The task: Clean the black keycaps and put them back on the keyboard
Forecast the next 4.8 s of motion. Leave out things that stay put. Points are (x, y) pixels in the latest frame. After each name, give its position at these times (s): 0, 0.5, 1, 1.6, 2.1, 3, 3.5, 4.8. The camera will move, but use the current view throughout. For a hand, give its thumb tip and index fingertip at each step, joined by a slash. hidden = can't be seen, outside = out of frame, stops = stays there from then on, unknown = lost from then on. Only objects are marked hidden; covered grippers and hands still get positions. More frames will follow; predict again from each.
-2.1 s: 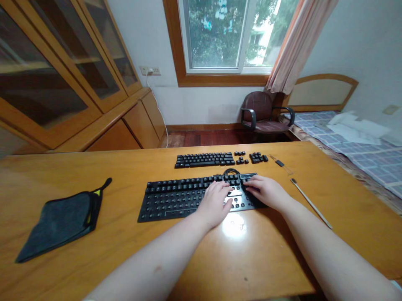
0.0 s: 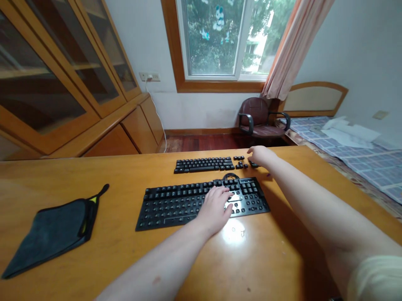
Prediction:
purple cleaning cloth: hidden hidden (245, 198) (242, 195) (237, 199) (231, 202) stops
black keycap: (242, 157) (241, 157) (231, 187) (224, 186) (227, 188) stops
left hand: (231, 205)/(234, 196) (231, 205)/(234, 196) (221, 190)/(224, 182) (223, 189)/(224, 186) (226, 193)/(225, 186) (228, 196)/(226, 192) (227, 195)/(226, 191) (225, 192)/(227, 187)
right hand: (249, 159)/(248, 154) (244, 162)/(243, 160) (235, 187)/(233, 183) (243, 194)/(237, 185) (236, 190)/(236, 181) (231, 195)/(229, 191) (231, 194)/(228, 190) (231, 192)/(227, 187)

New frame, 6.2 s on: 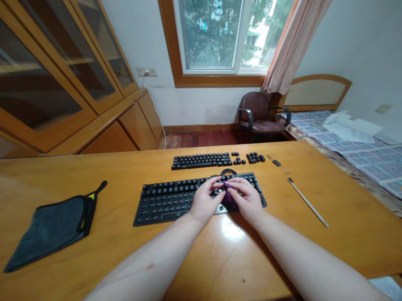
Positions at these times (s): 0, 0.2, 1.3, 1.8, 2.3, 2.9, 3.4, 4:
black keycap: (224, 185) (222, 187) (225, 189) (224, 186) (225, 191) (236, 182) (235, 187) (236, 188)
left hand: (224, 192)/(222, 178) (223, 193)/(221, 177) (225, 193)/(218, 179) (221, 189)/(223, 184) (224, 192)/(223, 176) (224, 194)/(228, 187) (228, 199)/(231, 189) (232, 206)/(234, 187)
right hand: (231, 190)/(226, 184) (227, 193)/(222, 187) (231, 188)/(227, 188) (232, 194)/(225, 190) (227, 195)/(222, 190) (238, 185)/(234, 181) (238, 189)/(234, 186) (241, 191)/(236, 190)

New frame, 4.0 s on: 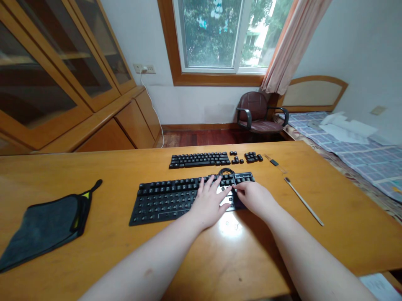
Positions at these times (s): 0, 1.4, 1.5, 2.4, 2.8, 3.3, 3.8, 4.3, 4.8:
purple cleaning cloth: hidden hidden hidden (238, 192) (230, 198) (229, 194) (225, 197) (224, 199) (225, 201)
black keycap: (235, 153) (234, 152) (234, 152) (228, 176) (221, 189) (220, 184) (218, 182) (218, 182) (221, 185)
left hand: (229, 205)/(232, 187) (228, 203)/(229, 187) (228, 203)/(229, 187) (221, 192)/(222, 177) (223, 194)/(228, 186) (219, 192)/(223, 182) (219, 189)/(223, 178) (216, 187)/(220, 179) (218, 189)/(220, 183)
right hand: (238, 190)/(233, 189) (234, 154)/(237, 155) (234, 154)/(236, 155) (228, 177)/(229, 177) (224, 188)/(224, 191) (232, 184)/(231, 175) (226, 185)/(222, 180) (225, 186)/(221, 179) (224, 187)/(221, 185)

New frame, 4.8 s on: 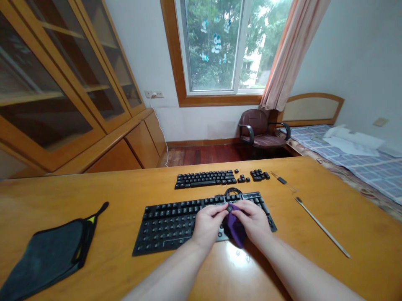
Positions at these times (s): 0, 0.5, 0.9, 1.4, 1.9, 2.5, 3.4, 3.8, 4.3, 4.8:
right hand: (233, 210)/(230, 208) (231, 213)/(227, 207) (233, 209)/(230, 210) (232, 210)/(233, 207) (235, 205)/(232, 201) (234, 210)/(230, 207) (238, 203)/(236, 200) (229, 214)/(229, 211) (230, 213)/(231, 213) (238, 203)/(236, 208)

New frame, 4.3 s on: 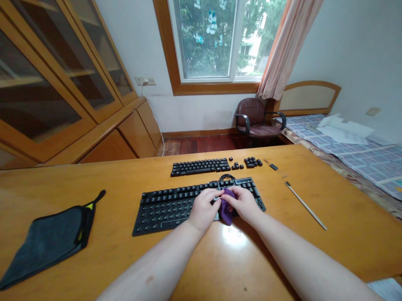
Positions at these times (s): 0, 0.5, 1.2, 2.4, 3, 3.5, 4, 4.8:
purple cleaning cloth: (227, 207) (230, 206) (228, 213) (235, 214) (236, 220) (236, 216) (245, 183) (240, 180)
black keycap: (222, 194) (225, 189) (221, 192) (229, 192) (231, 195) hidden hidden hidden
black keycap: (231, 159) (231, 159) (231, 159) (231, 159) (231, 159) (231, 159) (231, 159) (231, 149)
left hand: (219, 199)/(224, 193) (220, 196)/(223, 189) (221, 197)/(221, 183) (225, 202)/(229, 194) (227, 207)/(231, 195) (227, 205)/(229, 192) (227, 206)/(229, 194) (225, 205)/(227, 191)
right hand: (223, 196)/(224, 197) (231, 187)/(229, 191) (226, 198)/(222, 192) (233, 195)/(228, 193) (233, 196)/(233, 201) (235, 188)/(232, 187) (235, 158)/(239, 158) (231, 150)/(234, 151)

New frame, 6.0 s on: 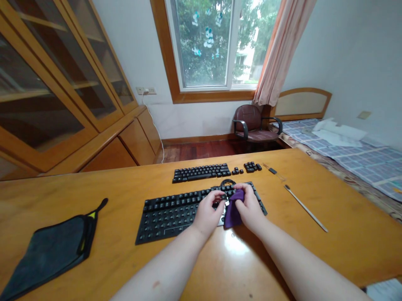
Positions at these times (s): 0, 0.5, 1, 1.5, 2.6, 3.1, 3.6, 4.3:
purple cleaning cloth: (234, 210) (228, 212) (240, 207) (234, 202) (229, 205) (227, 202) (227, 203) (229, 205)
right hand: (240, 200)/(236, 188) (235, 195)/(228, 191) (249, 190)/(243, 185) (241, 197)/(233, 199) (228, 200)/(227, 195) (229, 202)/(229, 200) (228, 204)/(228, 199) (230, 196)/(228, 195)

